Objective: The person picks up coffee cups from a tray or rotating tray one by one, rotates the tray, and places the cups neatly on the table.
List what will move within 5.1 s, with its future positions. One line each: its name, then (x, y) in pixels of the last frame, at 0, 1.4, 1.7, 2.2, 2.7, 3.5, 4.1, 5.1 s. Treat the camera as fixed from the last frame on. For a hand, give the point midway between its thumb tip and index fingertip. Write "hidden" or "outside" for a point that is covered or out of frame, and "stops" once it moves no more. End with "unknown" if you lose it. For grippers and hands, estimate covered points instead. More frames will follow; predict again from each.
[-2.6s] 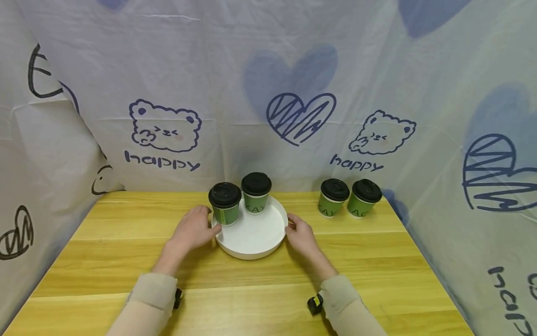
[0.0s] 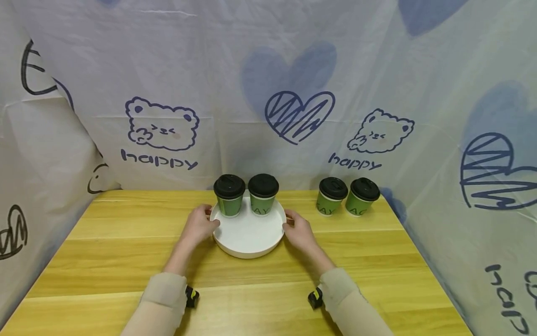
green coffee cup with black lid: (263, 194) (267, 197) (268, 197) (269, 199) (270, 201) (272, 204) (272, 205) (274, 210)
green coffee cup with black lid: (230, 195) (235, 192) (236, 191) (239, 191) (241, 190) (245, 189) (248, 189) (253, 189)

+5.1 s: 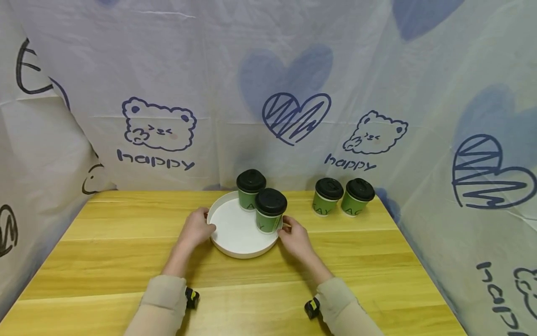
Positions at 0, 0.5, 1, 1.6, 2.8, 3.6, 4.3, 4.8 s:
green coffee cup with black lid: (270, 210) (270, 212) (269, 213) (270, 212) (270, 213) (276, 208) (292, 209) (306, 212)
right hand: (279, 220) (278, 223) (279, 218) (270, 213) (268, 211) (273, 206) (289, 208) (301, 211)

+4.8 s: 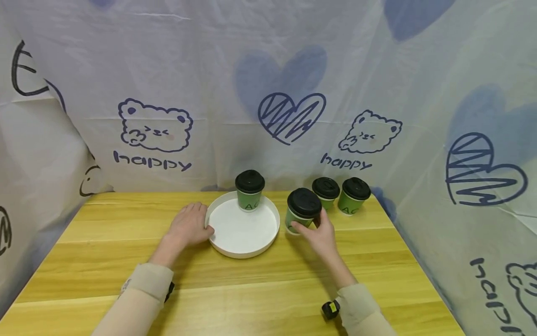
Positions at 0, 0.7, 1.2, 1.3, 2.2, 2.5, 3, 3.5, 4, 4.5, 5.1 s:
green coffee cup with black lid: (302, 211) (323, 217) (340, 218) (343, 219) (366, 224) (370, 224) stops
right hand: (298, 210) (317, 215) (333, 217) (335, 218) (358, 222) (362, 223) (364, 222) (373, 212) (365, 203) (338, 199) (299, 211)

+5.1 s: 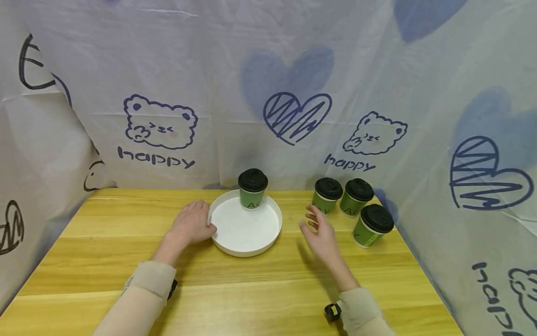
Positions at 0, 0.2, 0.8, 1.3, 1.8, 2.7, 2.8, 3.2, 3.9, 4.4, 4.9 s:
green coffee cup with black lid: (253, 189) (253, 189) (253, 189) (253, 188) (256, 189) (260, 191) (260, 191) (262, 192) (265, 194) (268, 196) (268, 198)
right hand: (301, 211) (291, 213) (279, 218) (278, 218) (276, 222) (280, 215) (280, 214) (279, 213) (277, 219) (276, 223) (279, 218)

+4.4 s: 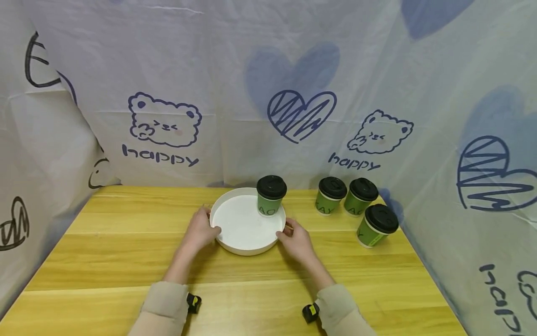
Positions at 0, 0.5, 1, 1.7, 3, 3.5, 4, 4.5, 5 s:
right hand: (279, 222) (283, 217) (282, 213) (281, 218) (277, 204) stops

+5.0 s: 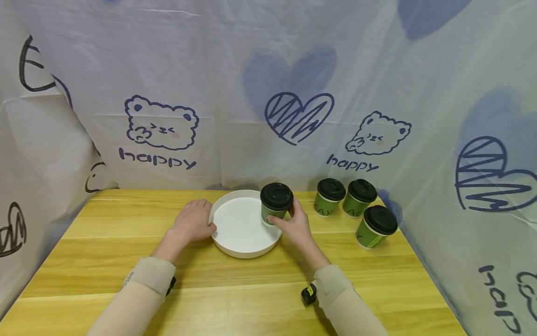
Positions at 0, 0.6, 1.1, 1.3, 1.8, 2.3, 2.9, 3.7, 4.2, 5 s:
green coffee cup with black lid: (275, 204) (286, 201) (299, 206) (304, 208) (318, 213) (327, 217) (333, 221) (337, 224) stops
right hand: (274, 202) (284, 200) (297, 204) (302, 206) (314, 211) (324, 215) (329, 217) (333, 221) (334, 222) (347, 227)

